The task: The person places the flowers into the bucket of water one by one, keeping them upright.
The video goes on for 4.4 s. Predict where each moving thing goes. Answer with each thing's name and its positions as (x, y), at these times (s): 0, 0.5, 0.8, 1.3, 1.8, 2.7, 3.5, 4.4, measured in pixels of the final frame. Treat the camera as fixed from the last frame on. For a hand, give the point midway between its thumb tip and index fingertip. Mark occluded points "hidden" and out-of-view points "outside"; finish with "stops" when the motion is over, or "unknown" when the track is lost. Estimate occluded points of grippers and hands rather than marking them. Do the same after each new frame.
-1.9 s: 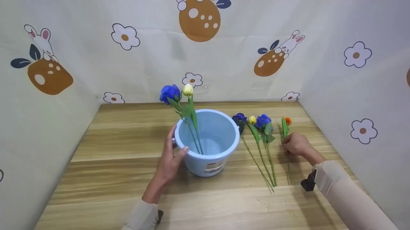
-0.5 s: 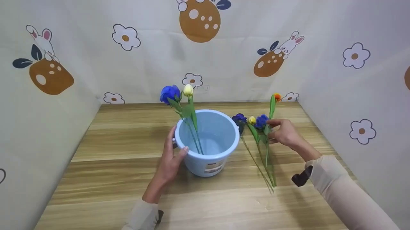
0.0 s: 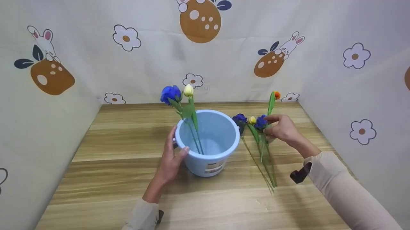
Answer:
orange tulip: (267, 121) (263, 120) (262, 120) (257, 117) (249, 110) (236, 107) (219, 108) (209, 113)
right hand: (261, 128) (258, 124) (255, 123) (250, 117) (243, 114) (228, 114) (213, 119) (204, 125)

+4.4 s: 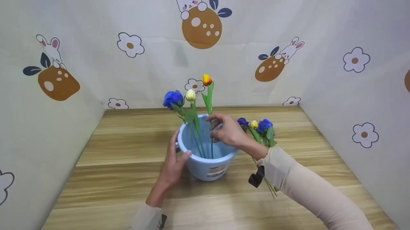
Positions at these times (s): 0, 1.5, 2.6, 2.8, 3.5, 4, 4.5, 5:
orange tulip: (211, 117) (204, 122) (208, 126) stops
right hand: (206, 129) (203, 139) (207, 136) (212, 131) (241, 125) (259, 131) (264, 136) (267, 144)

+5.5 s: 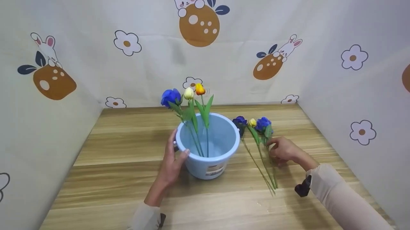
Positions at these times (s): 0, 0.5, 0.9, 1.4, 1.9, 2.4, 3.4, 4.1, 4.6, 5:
blue rose: (268, 149) (269, 149) (269, 148) (270, 148) (269, 145) (267, 138) (254, 127) (248, 121) (244, 116) (241, 114)
right hand: (266, 152) (264, 155) (264, 153) (266, 152) (265, 150) (262, 144) (249, 131) (243, 124) (239, 119) (235, 117)

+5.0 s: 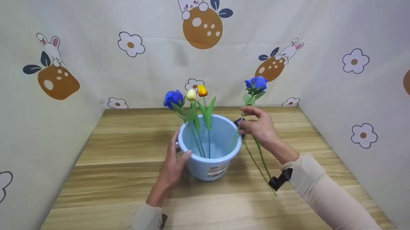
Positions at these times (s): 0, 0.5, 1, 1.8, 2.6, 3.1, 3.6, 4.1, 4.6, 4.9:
blue rose: (243, 116) (236, 112) (227, 115) (220, 121) (219, 124) (218, 125) stops
right hand: (237, 119) (228, 120) (220, 124) (214, 130) (214, 136) (214, 143) (210, 135) (221, 128) (242, 126) (252, 132)

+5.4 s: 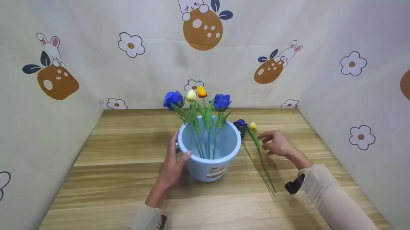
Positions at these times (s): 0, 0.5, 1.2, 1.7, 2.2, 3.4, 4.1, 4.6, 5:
yellow tulip: (260, 153) (261, 153) (261, 153) (263, 153) (263, 154) (268, 153) (266, 146) (263, 139) (258, 132)
right hand: (257, 145) (258, 154) (257, 158) (256, 156) (257, 158) (263, 156) (260, 147) (257, 141) (253, 134)

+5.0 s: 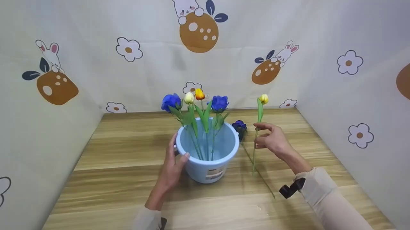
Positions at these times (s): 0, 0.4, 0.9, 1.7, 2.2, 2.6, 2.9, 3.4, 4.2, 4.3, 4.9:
yellow tulip: (256, 132) (256, 129) (254, 127) (249, 122) (244, 118) (240, 117) (238, 120) (237, 122) (231, 127) (231, 127) (227, 128)
right hand: (252, 134) (252, 130) (250, 127) (245, 120) (237, 120) (232, 124) (230, 127) (229, 131) (225, 138) stops

